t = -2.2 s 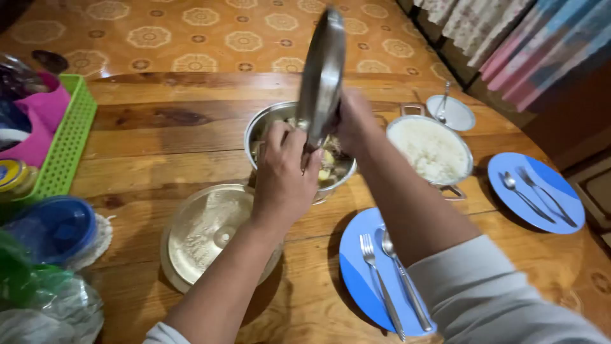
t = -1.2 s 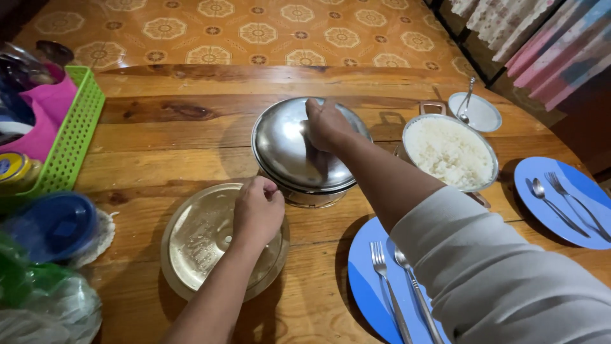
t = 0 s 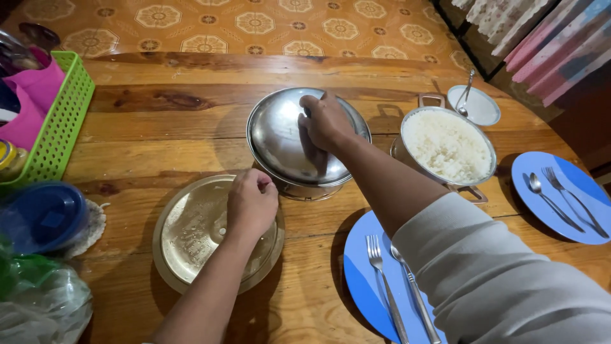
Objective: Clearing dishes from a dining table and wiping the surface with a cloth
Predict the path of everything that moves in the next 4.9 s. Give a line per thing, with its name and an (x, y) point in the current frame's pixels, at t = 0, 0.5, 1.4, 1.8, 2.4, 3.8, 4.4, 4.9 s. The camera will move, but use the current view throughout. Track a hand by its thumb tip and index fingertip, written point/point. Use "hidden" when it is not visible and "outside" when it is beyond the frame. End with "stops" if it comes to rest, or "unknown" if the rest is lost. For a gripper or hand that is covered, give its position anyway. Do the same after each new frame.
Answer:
steel pot lid with black knob: (308, 136) (309, 134) (292, 134) (285, 134) stops
gold pot lid: (218, 234) (218, 234) (296, 157) (479, 135) (450, 136) (448, 142) stops
blue plate: (390, 279) (390, 279) (390, 279) (390, 279) (390, 279) (390, 270) (492, 275) (536, 228)
left hand: (273, 187)/(270, 185) (251, 188)/(249, 186) (225, 123)/(228, 111) (396, 118)/(386, 115) (399, 163)/(390, 159) (346, 240)/(328, 243) (488, 239)/(453, 230) (513, 190)/(498, 193)
right hand: (303, 122)/(301, 105) (293, 120)/(299, 99) (334, 142)/(306, 147) (474, 117)/(448, 118) (446, 121)/(445, 116) (428, 259)/(441, 254) (554, 277)/(549, 267) outside/(595, 217)

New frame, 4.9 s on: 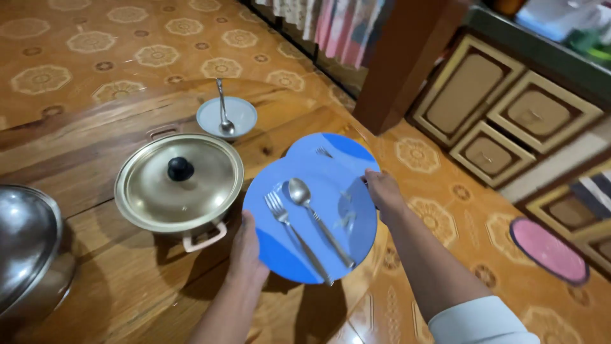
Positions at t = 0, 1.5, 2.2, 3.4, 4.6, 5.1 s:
blue plate: (310, 220) (325, 176) (322, 177) (328, 174) (336, 181) (473, 188)
blue plate: (334, 153) (334, 153) hidden (333, 207) (332, 217) (459, 225)
metal spoon and fork pair: (327, 155) (328, 154) (329, 154) (350, 185) (360, 184) (502, 203)
small white bowl with spoon: (226, 117) (226, 117) (229, 114) (310, 168) (322, 167) (460, 161)
left hand: (246, 208)/(254, 208) (278, 168)/(275, 172) (231, 127)/(236, 136) (301, 172)/(287, 171) (311, 158)/(299, 154) (457, 151)/(437, 135)
right hand: (366, 172)/(359, 180) (339, 168)/(339, 163) (329, 135)/(333, 129) (371, 147)/(361, 162) (373, 180)/(380, 179) (518, 200)/(526, 206)

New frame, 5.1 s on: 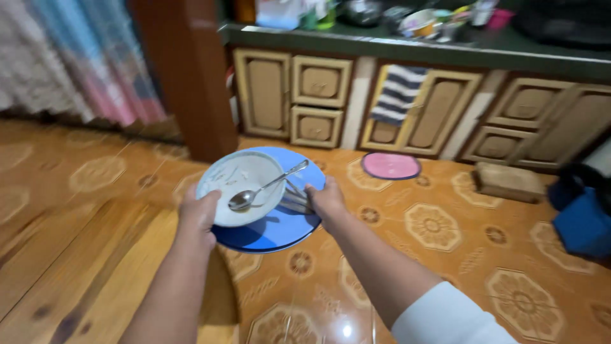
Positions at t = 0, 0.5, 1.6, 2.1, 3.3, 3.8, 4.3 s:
blue plate: (269, 201) (403, 135) (424, 60) (412, 51) (397, 61) stops
blue plate: (267, 248) (406, 156) (422, 55) (412, 42) (400, 47) (401, 42) (401, 38)
metal spoon and fork pair: (295, 198) (434, 123) (440, 40) (427, 30) (414, 36) (414, 32) (414, 27)
small white bowl with spoon: (241, 188) (390, 112) (419, 29) (408, 23) (396, 32) stops
left hand: (228, 186)/(209, 178) (382, 111)/(369, 108) (413, 24)/(407, 26) (402, 18)/(398, 21) (388, 30)/(381, 29) (391, 31)/(379, 31) (392, 13)/(392, 14)
right hand: (305, 186)/(317, 184) (444, 118)/(453, 119) (448, 45)/(450, 48) (433, 32)/(438, 35) (417, 41)/(421, 41) (422, 31)/(421, 35) (414, 5)/(412, 6)

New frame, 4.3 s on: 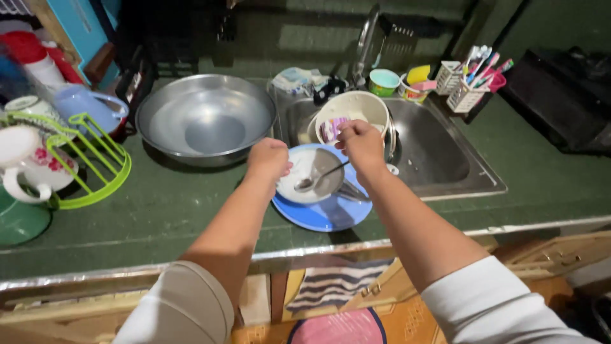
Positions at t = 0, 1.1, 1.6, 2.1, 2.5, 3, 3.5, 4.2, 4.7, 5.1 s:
blue and white cloth: (299, 80) (298, 78) (303, 88) (307, 54) (291, 30) outside hidden hidden hidden hidden
left hand: (285, 156)/(287, 147) (303, 86)/(295, 90) (297, 89)/(289, 92) (282, 76)/(275, 87) (277, 6)/(273, 24) outside unknown
right hand: (344, 130)/(337, 129) (305, 92)/(306, 90) (286, 98)/(290, 95) (320, 43)/(317, 43) outside/(288, 10) outside unknown

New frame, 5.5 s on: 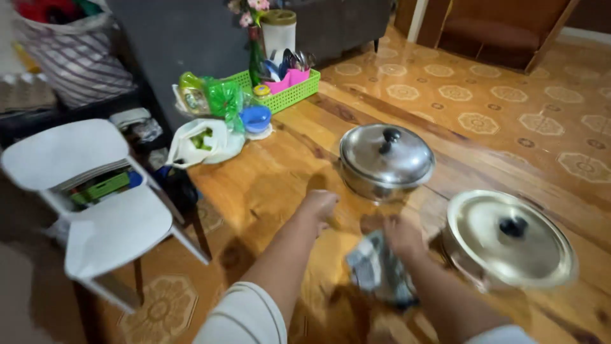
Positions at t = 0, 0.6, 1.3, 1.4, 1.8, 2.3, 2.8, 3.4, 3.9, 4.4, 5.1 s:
blue and white cloth: (380, 268) (319, 195) (306, 145) (309, 143) (323, 143) (396, 138) (379, 117) (312, 125) (297, 148) (265, 171) (292, 184)
left hand: (344, 209)/(340, 206) (315, 158)/(321, 157) (319, 107)/(323, 111) (323, 108)/(327, 112) (335, 105)/(339, 108) (334, 99)/(337, 101) (332, 92)/(334, 94) (321, 97)/(327, 98) (305, 102)/(305, 105) (278, 125)/(278, 132) (188, 159)/(195, 123)
right hand: (381, 228)/(387, 227) (278, 201)/(278, 187) (320, 128)/(325, 126) (316, 132)/(320, 131) (317, 136)/(322, 131) (386, 123)/(396, 122) (373, 102)/(378, 99) (291, 122)/(297, 116) (283, 148)/(280, 138) (243, 178)/(242, 164) (274, 173)/(286, 164)

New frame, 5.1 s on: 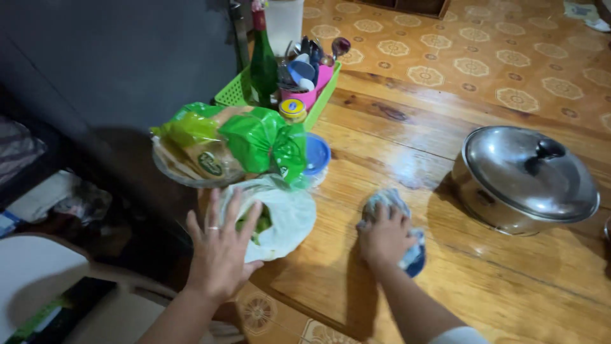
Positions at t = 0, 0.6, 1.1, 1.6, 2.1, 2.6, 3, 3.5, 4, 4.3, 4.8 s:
blue and white cloth: (391, 229) (366, 232) (282, 218) (391, 262) (545, 334) (432, 202) (432, 178) stops
white plastic bag of green fruit: (267, 220) (258, 211) (205, 206) (282, 216) (287, 210) stops
green bag of sliced bread: (229, 143) (229, 143) (229, 143) (229, 143) (229, 143) (217, 140) (213, 144) stops
round container with blue lid: (313, 156) (313, 156) (313, 156) (313, 156) (313, 156) (313, 156) (310, 159) (306, 162) (322, 167) (350, 163) (367, 161)
left hand: (260, 263)/(257, 202) (255, 181)/(260, 175) (226, 123)/(228, 128) (282, 183)/(282, 171) (335, 181)/(311, 150) (279, 161)/(281, 160) (302, 161)/(291, 162) (291, 153)/(272, 159) (308, 155)/(290, 161) (339, 144)/(318, 151) (359, 147)/(348, 159)
right hand: (368, 225)/(377, 206) (349, 221)/(359, 205) (266, 205)/(265, 197) (373, 252)/(366, 248) (535, 299)/(554, 321) (407, 207)/(410, 188) (326, 145)/(336, 150) (307, 146)/(315, 157) (324, 158)/(335, 166) (351, 155)/(353, 164) (372, 153)/(370, 157)

